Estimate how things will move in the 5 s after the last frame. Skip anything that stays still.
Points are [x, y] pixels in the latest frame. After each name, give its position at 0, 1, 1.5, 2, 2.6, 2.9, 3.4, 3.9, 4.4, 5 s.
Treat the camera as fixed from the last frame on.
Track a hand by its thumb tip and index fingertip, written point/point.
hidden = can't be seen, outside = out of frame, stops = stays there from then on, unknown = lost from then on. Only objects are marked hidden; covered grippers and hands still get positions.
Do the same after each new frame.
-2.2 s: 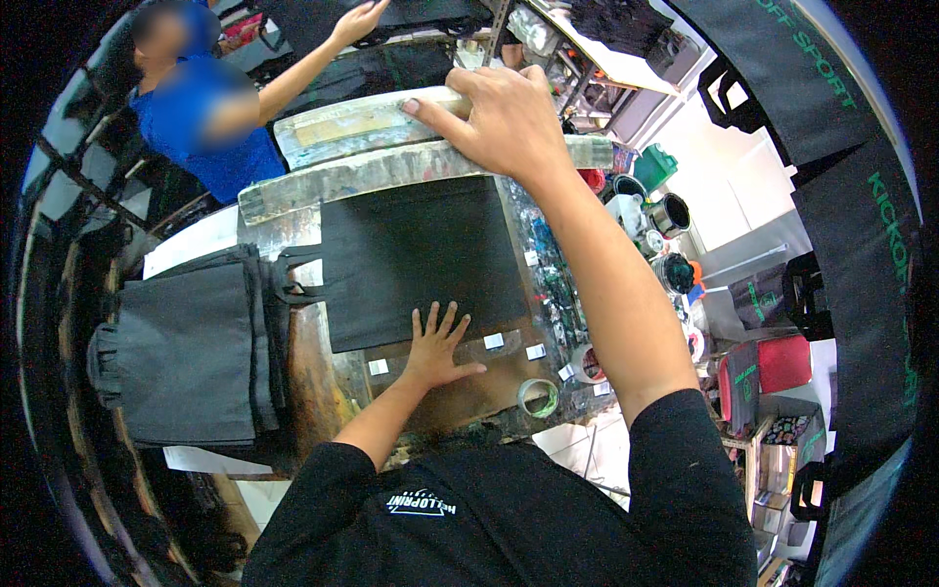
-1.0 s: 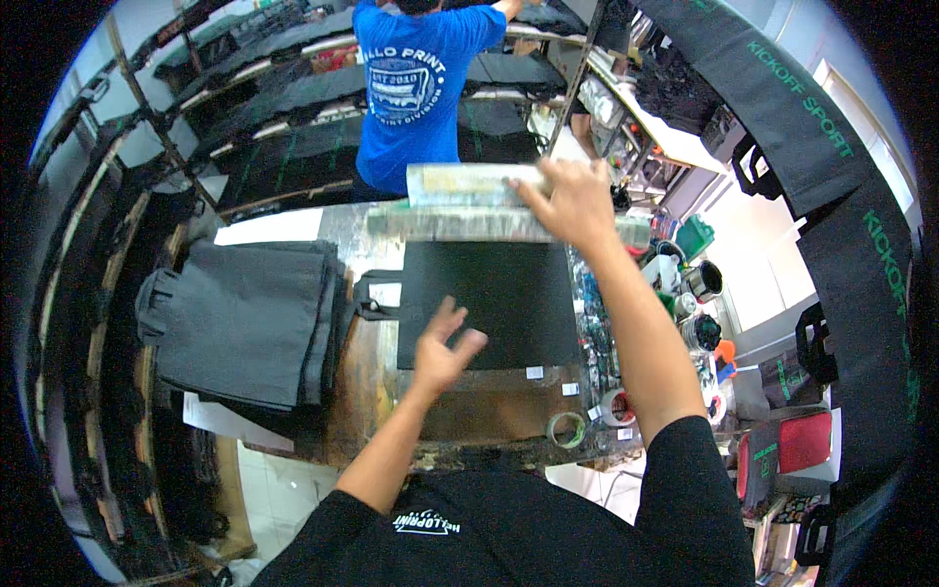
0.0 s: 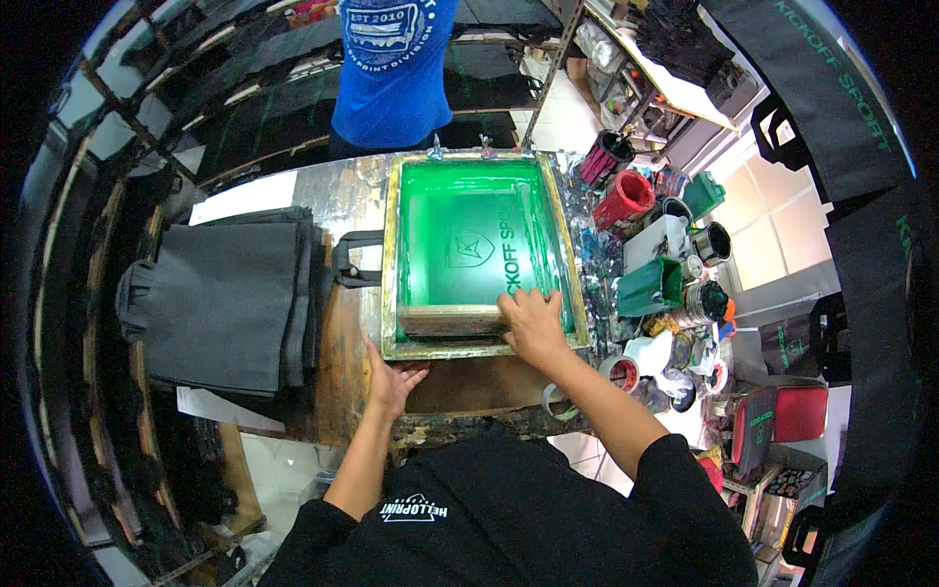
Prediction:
wooden squeegee: [462, 318] [457, 174] [456, 168] [462, 202] [470, 325] [471, 328] [469, 343] [472, 236] [465, 122] [458, 102]
green screen printing frame: [478, 252] [474, 267] [477, 252] [477, 252] [477, 252] [477, 252] [476, 258] [479, 218] [486, 170] [476, 152]
black tote bag: [355, 258] [355, 258] [355, 258] [355, 258] [355, 258] [355, 258] [355, 258] [355, 258] [479, 262] [397, 255]
left hand: [363, 337]/[397, 338] [370, 349]/[399, 385] [443, 187]/[423, 163] [444, 207]/[421, 202] [454, 335]/[430, 327] [455, 342]/[433, 326] [407, 374]/[383, 341] [388, 280]/[350, 249] [408, 325]/[373, 311] [284, 230]/[283, 230]
right hand: [509, 332]/[505, 303] [488, 183]/[485, 157] [489, 174]/[481, 162] [493, 199]/[487, 190] [508, 323]/[502, 314] [510, 327]/[504, 318] [504, 359]/[500, 337] [501, 246]/[531, 219] [493, 121]/[537, 111] [492, 96]/[535, 96]

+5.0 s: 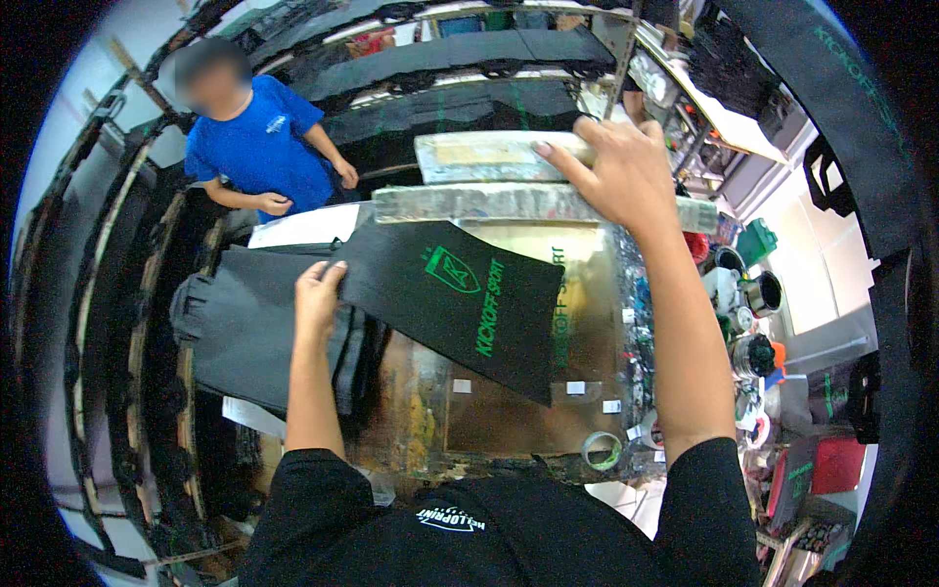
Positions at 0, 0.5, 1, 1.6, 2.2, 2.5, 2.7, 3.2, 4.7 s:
wooden squeegee: [511, 157] [498, 176] [513, 176] [515, 176] [514, 179] [512, 171] [508, 171] [525, 233] [516, 217]
green screen printing frame: [531, 204] [519, 217] [528, 209] [531, 214] [536, 221] [537, 217] [531, 215] [538, 269] [531, 314]
black tote bag: [452, 298] [305, 288] [283, 196] [283, 196] [283, 196] hidden hidden hidden hidden
black tote bag: [252, 326] [252, 326] [273, 325] [363, 315] [524, 302] [528, 310] [530, 307] [408, 293] [408, 293]
left hand: [341, 266]/[341, 265] [237, 338]/[230, 343] [316, 392]/[292, 366] [402, 353]/[399, 343] [560, 406]/[548, 350] [571, 418]/[558, 362] [575, 418]/[561, 361] [417, 341]/[448, 302] [414, 386]/[443, 403]
right hand: [543, 152]/[586, 150] [544, 176]/[586, 170] [562, 177]/[596, 169] [561, 177]/[599, 174] [541, 174]/[581, 163] [541, 165]/[583, 155] [544, 165]/[590, 160] [555, 246]/[592, 225] [543, 232]/[538, 203]

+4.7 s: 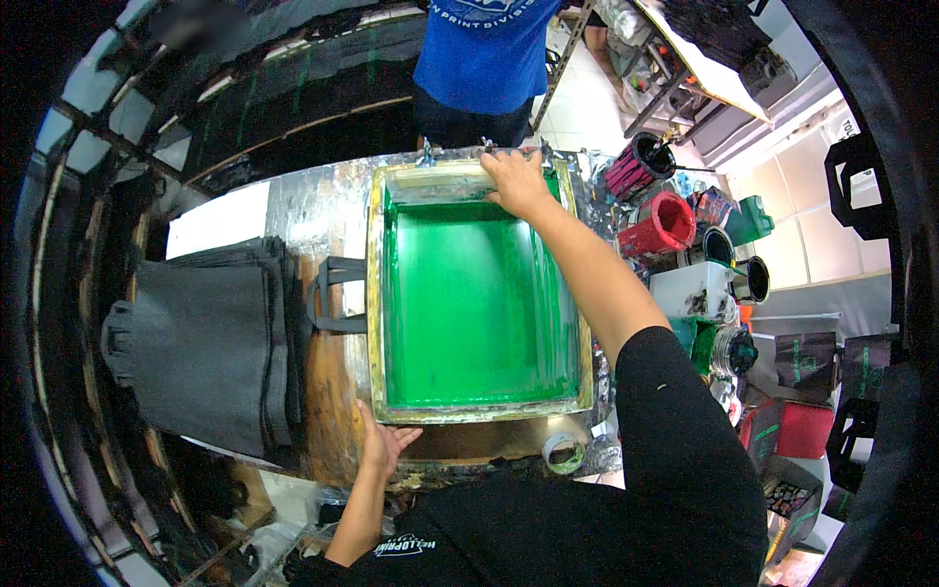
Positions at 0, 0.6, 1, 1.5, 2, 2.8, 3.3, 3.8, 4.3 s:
wooden squeegee: [455, 182] [450, 184] [456, 215] [465, 326] [468, 374] [460, 351] [447, 210] [425, 159] [452, 186]
green screen printing frame: [478, 293] [475, 291] [475, 291] [475, 291] [475, 291] [478, 290] [485, 244] [470, 206] [482, 215]
black tote bag: [335, 295] [335, 295] [335, 295] [335, 295] [335, 295] [335, 295] [481, 298] [414, 292] [229, 264]
left hand: [355, 400]/[390, 401] [427, 213]/[399, 194] [437, 222]/[408, 218] [451, 335]/[420, 330] [454, 394]/[426, 370] [370, 386]/[321, 348] [406, 358]/[361, 340] [293, 279]/[292, 276] [181, 342]/[183, 341]
right hand: [489, 198]/[483, 163] [493, 180]/[484, 167] [499, 216]/[487, 198] [510, 320]/[503, 311] [515, 376]/[510, 363] [501, 364]/[534, 322] [492, 220]/[564, 180] [501, 156]/[574, 143] [520, 189]/[589, 178]

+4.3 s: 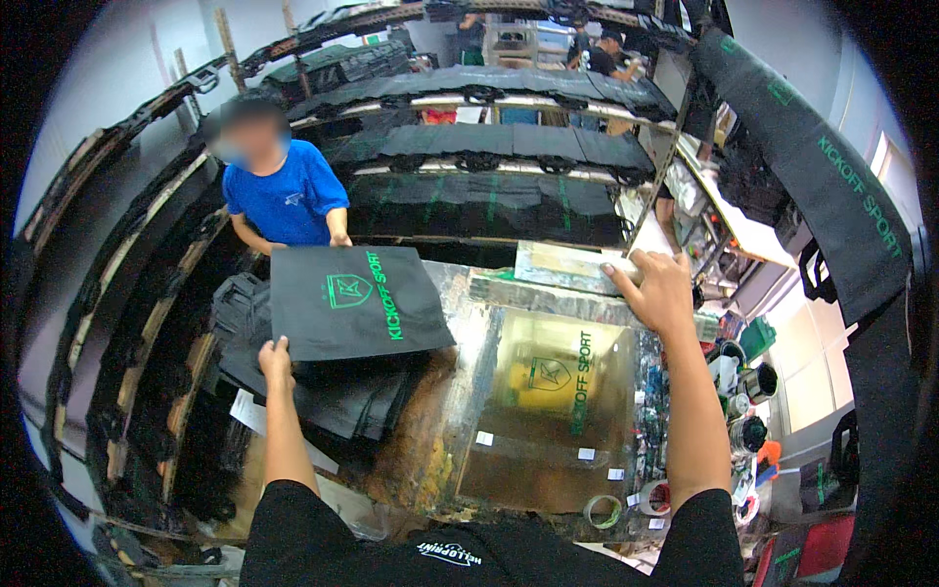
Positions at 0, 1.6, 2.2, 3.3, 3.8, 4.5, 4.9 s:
wooden squeegee: [580, 269] [574, 272] [579, 263] [545, 398] [542, 425] [544, 308] [548, 298]
green screen printing frame: [580, 302] [575, 306] [570, 301] [557, 360] [555, 370] stops
black tote bag: [357, 301] [349, 168] [349, 168] hidden hidden hidden hidden
black tote bag: [330, 389] [470, 367] [528, 377] [442, 355] stops
left hand: [288, 334]/[286, 336] [533, 397]/[524, 398] [558, 472]/[558, 425] [439, 407]/[471, 416] [452, 425]/[478, 433] [446, 437]/[457, 453] [469, 429]/[461, 472]
right hand: [611, 270]/[640, 274] [605, 276]/[632, 275] [598, 262]/[625, 257] [582, 417]/[590, 387] [574, 443]/[580, 415] [573, 326]/[574, 301] [576, 312]/[575, 288]

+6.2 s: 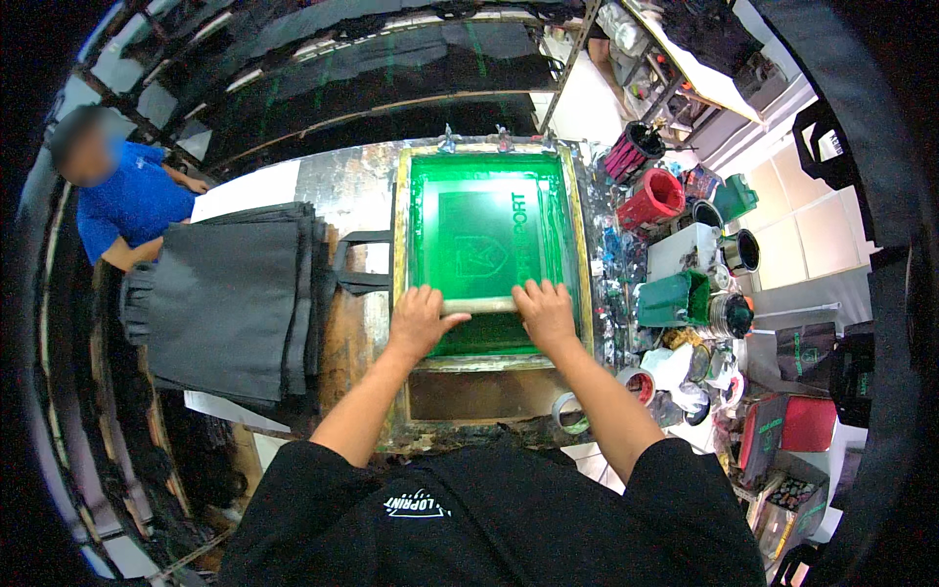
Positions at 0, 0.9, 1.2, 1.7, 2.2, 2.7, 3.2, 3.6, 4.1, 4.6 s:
wooden squeegee: [478, 307] [478, 335] [487, 303] [476, 138] [473, 114] [470, 121] [478, 121] [481, 121] [484, 120] [490, 120]
green screen printing frame: [489, 252] [490, 249] [489, 238] [501, 187] [498, 169] [497, 170] [500, 164] [509, 165] stops
black tote bag: [359, 261] [359, 261] [359, 261] [489, 267] [492, 264] [330, 209] [256, 241] [209, 103] stops
black tote bag: [223, 305] [223, 305] [223, 305] [223, 305] [223, 305] [223, 305] [223, 305] [223, 305] [219, 299] [278, 283]
left hand: [466, 316]/[434, 306] [422, 370]/[393, 337] [420, 346]/[377, 309] [425, 320]/[379, 301] [408, 299]/[394, 296] [194, 253]/[199, 247] [209, 347]/[215, 345] [247, 363]/[215, 345] [264, 361]/[253, 343] [303, 318]/[297, 325]
right hand: [527, 306]/[519, 293] [525, 347]/[518, 323] [529, 319]/[542, 285] [520, 143]/[567, 128] [514, 113]/[565, 109] [508, 119]/[559, 112] [513, 121]/[563, 109] [523, 124]/[573, 120] stops

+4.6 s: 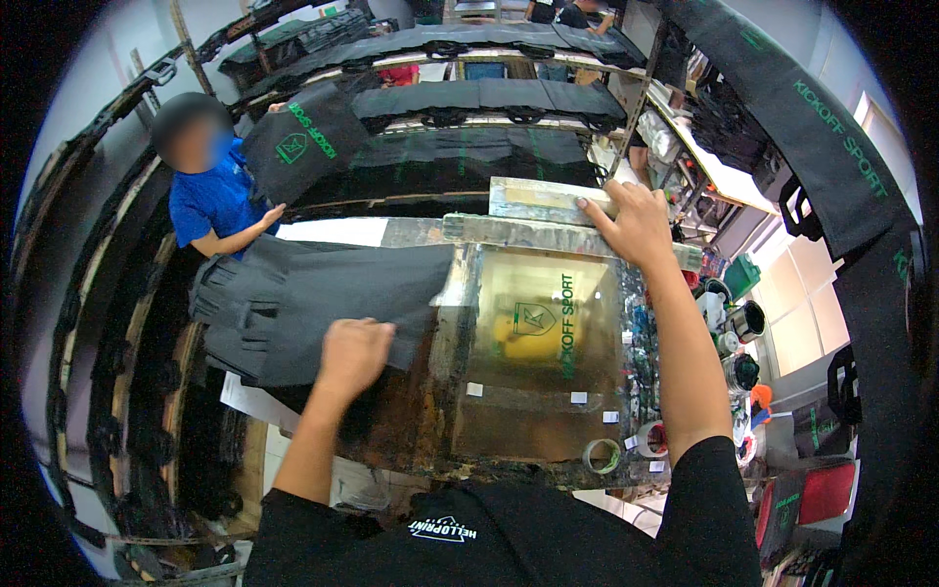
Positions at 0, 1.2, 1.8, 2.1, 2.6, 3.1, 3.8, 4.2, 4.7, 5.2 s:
wooden squeegee: [558, 203] [551, 192] [549, 188] [545, 244] [535, 335] [528, 358] [528, 254] [527, 242] [527, 244] [528, 280]
green screen printing frame: [565, 238] [553, 237] [555, 230] [550, 278] [539, 314] stops
black tote bag: [359, 308] [530, 330] [532, 326] [426, 309] stops
left hand: [387, 332]/[376, 340] [568, 423]/[563, 372] [564, 433]/[554, 382] [466, 325]/[480, 296] [436, 376]/[472, 383] [441, 381]/[468, 389] [436, 390]/[460, 408] [480, 354]/[468, 375] [518, 247]/[500, 238] [517, 284]/[496, 278]
right hand: [580, 203]/[611, 204] [571, 189]/[600, 185] [575, 191]/[606, 189] [576, 255]/[602, 239] [573, 357]/[574, 325] [567, 375]/[565, 348] [556, 269]/[555, 242] [559, 250]/[555, 232] [555, 250]/[549, 241] [559, 286]/[553, 277]

